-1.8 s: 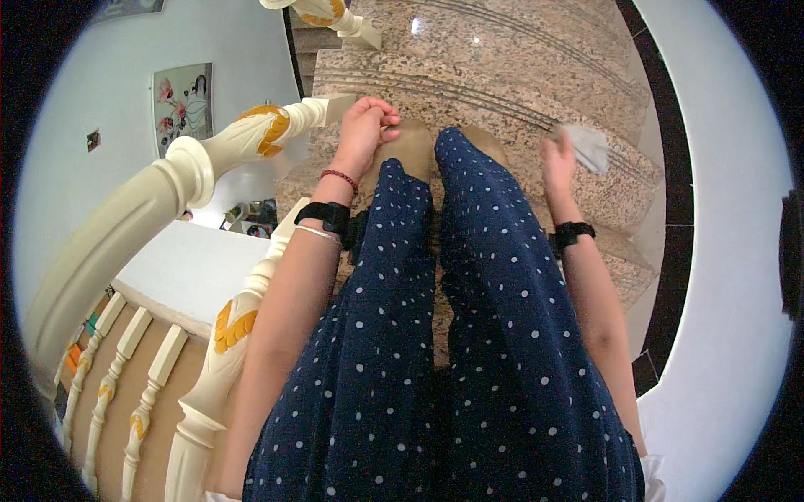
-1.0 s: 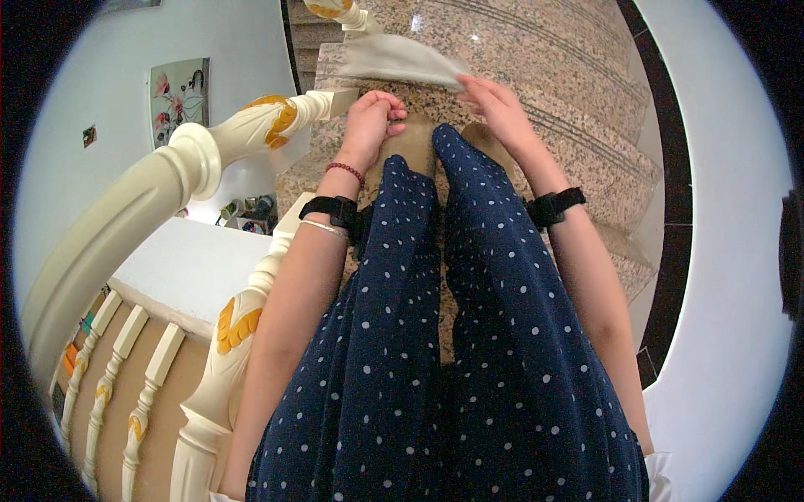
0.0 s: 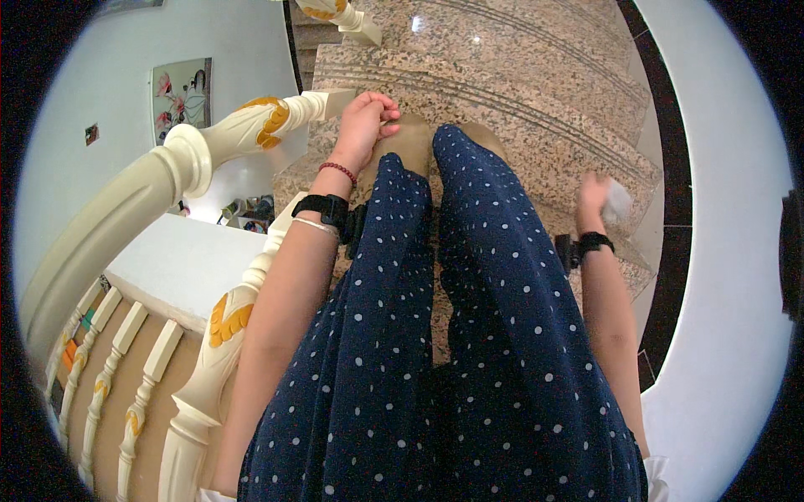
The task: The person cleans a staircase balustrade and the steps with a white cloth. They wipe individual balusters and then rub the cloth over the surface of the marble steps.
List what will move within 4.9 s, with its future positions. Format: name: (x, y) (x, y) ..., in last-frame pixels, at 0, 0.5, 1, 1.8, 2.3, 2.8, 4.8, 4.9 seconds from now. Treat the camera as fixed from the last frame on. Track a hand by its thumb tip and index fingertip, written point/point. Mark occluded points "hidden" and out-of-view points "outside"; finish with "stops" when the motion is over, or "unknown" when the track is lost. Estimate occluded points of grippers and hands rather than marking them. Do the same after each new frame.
white cloth: (616, 202) (479, 89) (319, 45) (557, 137) (570, 145) (531, 119) (519, 146) (519, 144)
right hand: (589, 168)/(604, 175) (433, 83)/(428, 82) (410, 38)/(380, 47) (589, 170)/(588, 175) (575, 146)/(589, 146) (524, 116)/(508, 115) (515, 159)/(516, 171) (513, 158)/(514, 170)

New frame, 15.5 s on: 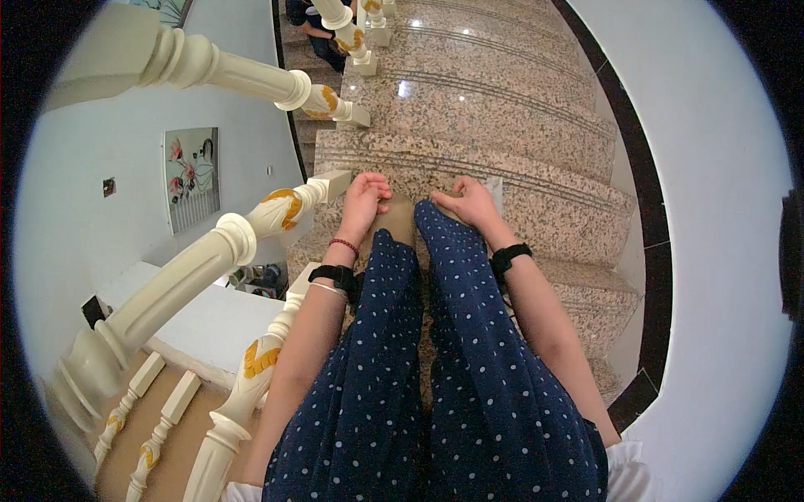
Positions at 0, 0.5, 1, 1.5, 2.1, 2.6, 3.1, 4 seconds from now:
white cloth: (495, 191) (491, 189) (487, 187) (488, 189) (492, 182) (494, 181) (485, 170) (483, 183)
right hand: (434, 197)/(462, 196) (443, 178)/(469, 183) (440, 196)/(455, 189) (440, 197)/(451, 205) (444, 176)/(458, 192) (455, 170)/(464, 188) (471, 168)/(472, 186) (477, 187)/(474, 196)

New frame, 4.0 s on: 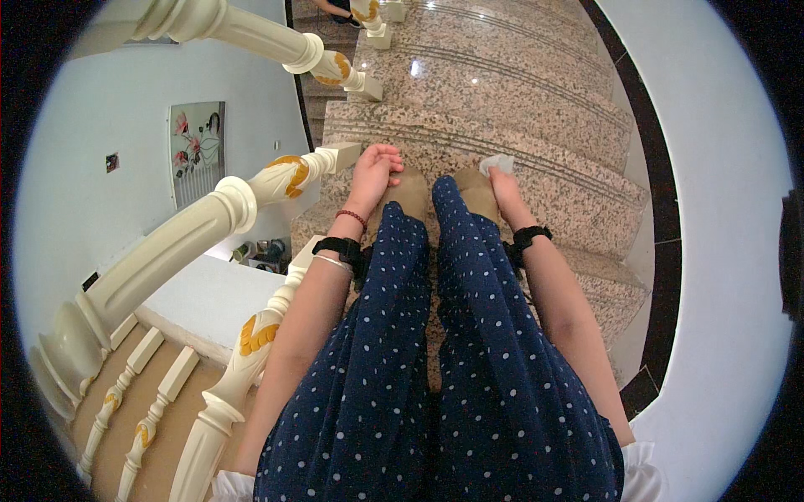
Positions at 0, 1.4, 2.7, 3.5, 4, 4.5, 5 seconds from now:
white cloth: (498, 163) (487, 173) (494, 153) (476, 160) stops
left hand: (386, 161)/(395, 153) (390, 157)/(398, 152) (388, 156)/(395, 152) (387, 158)/(394, 152) (393, 163)/(398, 169) (425, 183)/(423, 170) (440, 206)/(432, 201)
right hand: (491, 167)/(487, 176) (497, 191)/(506, 192) (444, 160)/(451, 161) (484, 155)/(483, 174) (485, 163)/(483, 177) stops

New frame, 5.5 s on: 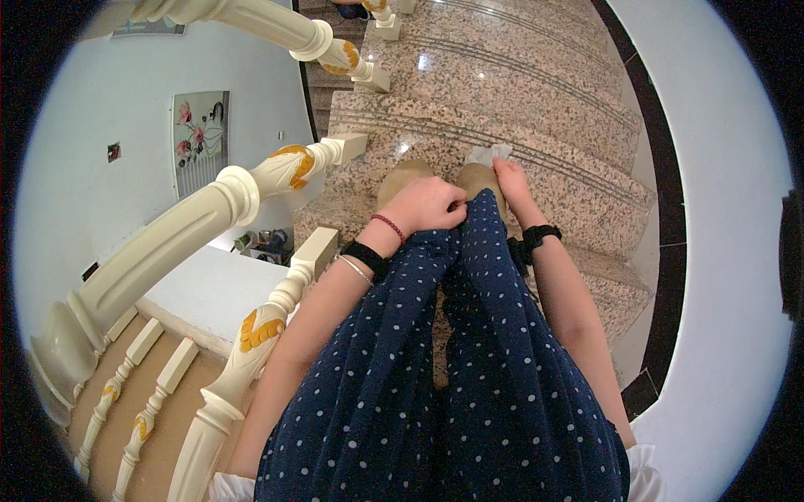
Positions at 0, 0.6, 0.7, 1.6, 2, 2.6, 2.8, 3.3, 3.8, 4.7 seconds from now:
left hand: (460, 210)/(452, 207) (442, 186)/(435, 169) (439, 184)/(431, 166) (432, 170)/(409, 163) (428, 163)/(416, 154) (428, 163)/(424, 154) (429, 162)/(428, 157) (431, 164)/(426, 162) (437, 176)/(427, 153) (434, 178)/(425, 166)
right hand: (495, 159)/(491, 175) (496, 163)/(493, 177) (496, 162)/(492, 177) (495, 162)/(492, 175) (495, 163)/(491, 175) (496, 162)/(492, 176) (495, 162)/(492, 175) (494, 159)/(495, 171) (449, 175)/(467, 169) (452, 172)/(464, 172)

